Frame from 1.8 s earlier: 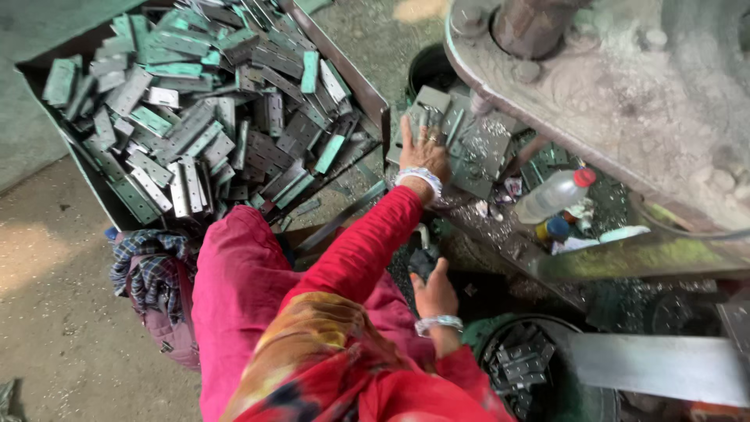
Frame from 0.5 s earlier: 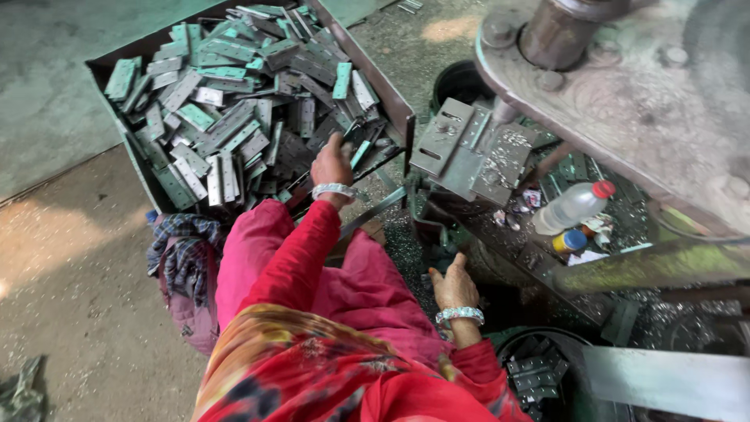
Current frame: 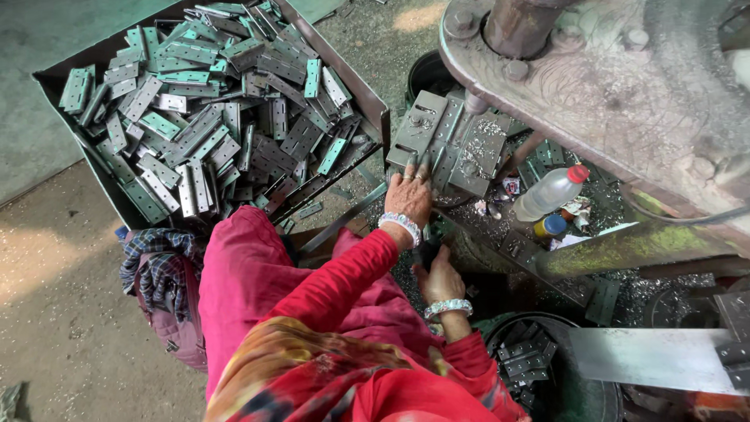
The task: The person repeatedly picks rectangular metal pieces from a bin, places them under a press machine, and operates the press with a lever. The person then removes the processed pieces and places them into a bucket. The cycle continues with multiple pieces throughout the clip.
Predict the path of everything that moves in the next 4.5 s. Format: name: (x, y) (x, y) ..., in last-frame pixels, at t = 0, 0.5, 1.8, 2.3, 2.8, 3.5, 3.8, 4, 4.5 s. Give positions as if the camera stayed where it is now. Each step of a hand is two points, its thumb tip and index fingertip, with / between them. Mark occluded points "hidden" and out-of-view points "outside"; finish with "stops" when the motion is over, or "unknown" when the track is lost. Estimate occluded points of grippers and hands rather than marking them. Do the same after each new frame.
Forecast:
press lever with black grip: (428, 252) (422, 261) (425, 255) (426, 245) (431, 235) (429, 244) (423, 262) (426, 252) (428, 252)
steel hinge: (438, 164) (439, 146) (461, 111) (451, 128) (442, 155) (438, 147) (440, 141) (441, 140) (448, 128)
left hand: (432, 192)/(428, 177) (431, 173)/(432, 161) (450, 136)/(453, 120) (450, 165)/(449, 151) (447, 184)/(433, 160) (442, 176)/(432, 154) (443, 169)/(437, 151) (435, 165)/(434, 158) (438, 157)/(443, 132)

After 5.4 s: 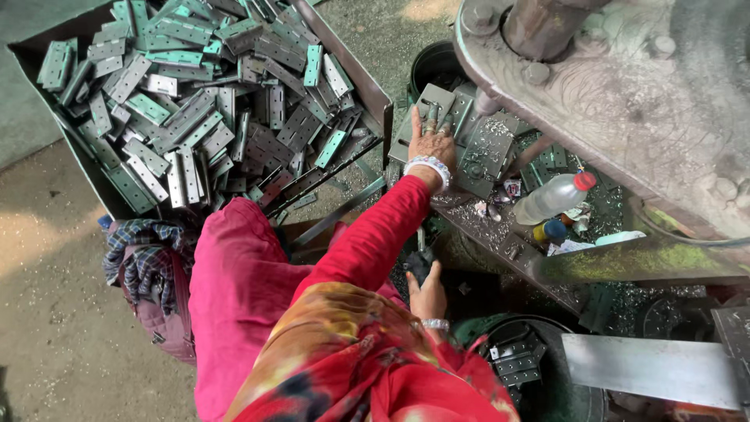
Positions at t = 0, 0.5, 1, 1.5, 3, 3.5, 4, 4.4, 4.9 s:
press lever with black grip: (420, 264) (435, 258) (423, 260) (423, 260) (434, 242) (429, 254) (429, 246) (428, 247) (422, 257)
steel hinge: (458, 117) (473, 110) (473, 110) (473, 110) (473, 110) (473, 110) (473, 110) hidden hidden
steel hinge: hidden (331, 138) (368, 147) (443, 215) (454, 151) (456, 149) (463, 133) stops
left hand: (450, 156)/(453, 134) (344, 151)/(333, 140) (368, 147)/(368, 136) (434, 202)/(432, 195) (447, 170)/(452, 155) (445, 178)/(446, 169) (461, 183)/(451, 151) (456, 181)/(450, 154) (448, 166)/(450, 148)
right hand: (416, 270)/(444, 256) (426, 265)/(454, 255) (414, 221)/(435, 195) (452, 223)/(440, 209) (421, 255)/(459, 230) (415, 271)/(448, 252) (416, 262)/(446, 246) (415, 263)/(441, 253) (418, 259)/(449, 244)

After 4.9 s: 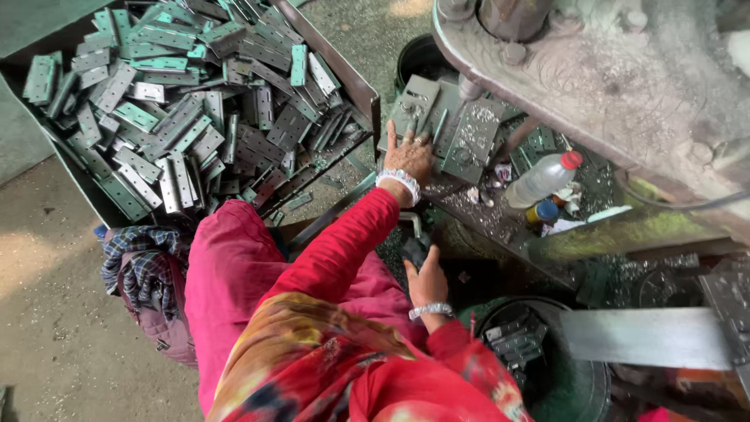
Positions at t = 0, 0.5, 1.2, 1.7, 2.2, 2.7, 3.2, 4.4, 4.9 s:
steel hinge: (437, 128) (441, 127) (443, 115) (448, 115) (443, 112) (435, 130) (450, 121) (441, 126) (443, 120)
left hand: (429, 159)/(429, 141) (436, 163)/(433, 140) (430, 148)/(433, 133) (433, 142)/(435, 125) (434, 133)/(434, 125) (441, 166)/(428, 148) (453, 148)/(452, 138) (438, 155)/(436, 138) (431, 143)/(437, 123)

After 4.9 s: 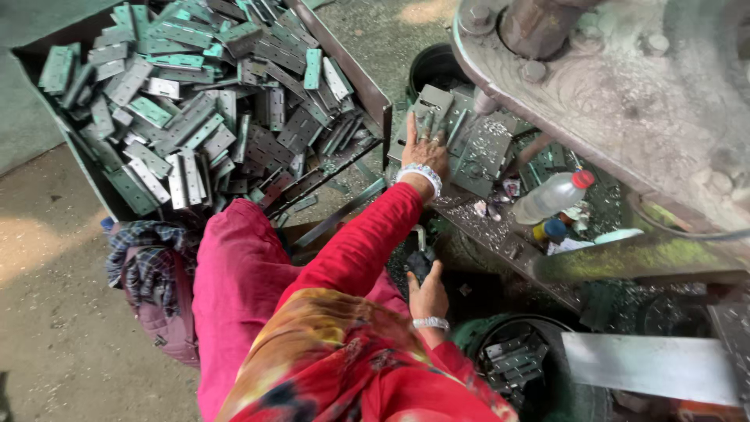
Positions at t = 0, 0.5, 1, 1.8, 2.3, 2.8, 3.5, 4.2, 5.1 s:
press lever with black grip: (421, 264) (425, 254) (425, 266) (427, 268) (429, 266) (427, 257) (426, 249) (423, 261) (421, 262)
steel hinge: (454, 129) (455, 113) (459, 118) (459, 118) (459, 118) (459, 118) (459, 118) (459, 118) hidden
steel hinge: hidden hidden hidden hidden (343, 123) (447, 165) (443, 148) (451, 136) (459, 119)
left hand: (440, 152)/(446, 131) (446, 148)/(449, 134) (432, 153)/(432, 137) (303, 180)/(303, 168) (346, 132)/(333, 122) (444, 185)/(440, 160) (441, 166)/(441, 148) (446, 162)/(447, 143) (452, 139)/(455, 126)

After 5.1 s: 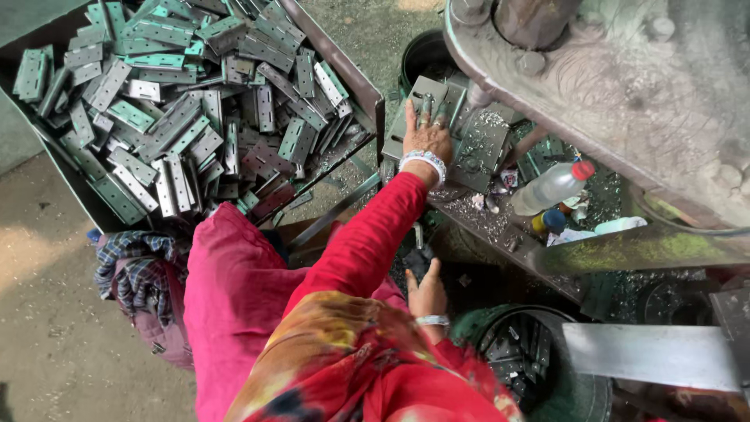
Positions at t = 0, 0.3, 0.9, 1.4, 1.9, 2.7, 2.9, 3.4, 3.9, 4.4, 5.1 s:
press lever with black grip: (420, 261) (427, 252) (426, 256) (430, 241) (427, 251) (427, 246) (426, 257) (426, 262) (422, 265) (422, 257) (426, 263)
steel hinge: (454, 113) (444, 138) (448, 137) (449, 130) (452, 124) (453, 115) (456, 117) (450, 112) (456, 103) stops
steel hinge: hidden hidden hidden hidden hidden hidden hidden hidden (297, 141) (396, 121) (444, 147)
left hand: (447, 135)/(450, 121) (444, 172)/(432, 154) (458, 164)/(452, 150) (449, 153)/(443, 135) (443, 150)/(444, 135) (439, 144)/(442, 129) (439, 151)/(441, 127) (434, 144)/(433, 123) (307, 152)/(301, 147) (398, 146)/(398, 115) (439, 176)/(435, 169)

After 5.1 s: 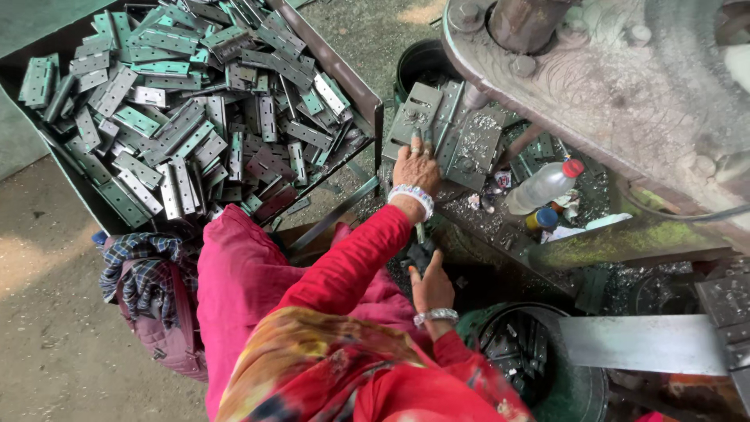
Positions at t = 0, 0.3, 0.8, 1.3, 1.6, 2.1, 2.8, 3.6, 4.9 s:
steel hinge: (438, 143) (439, 146) (437, 139) (444, 127) (445, 116) (452, 111) (453, 112) (443, 133) (445, 118)
left hand: (433, 170)/(429, 164) (430, 180)/(426, 173) (431, 173)/(430, 157) (437, 167)/(436, 142) (435, 151)/(437, 125) (442, 139)/(443, 118) (469, 151)/(475, 133) (443, 160)/(441, 134) (438, 149)/(441, 132)

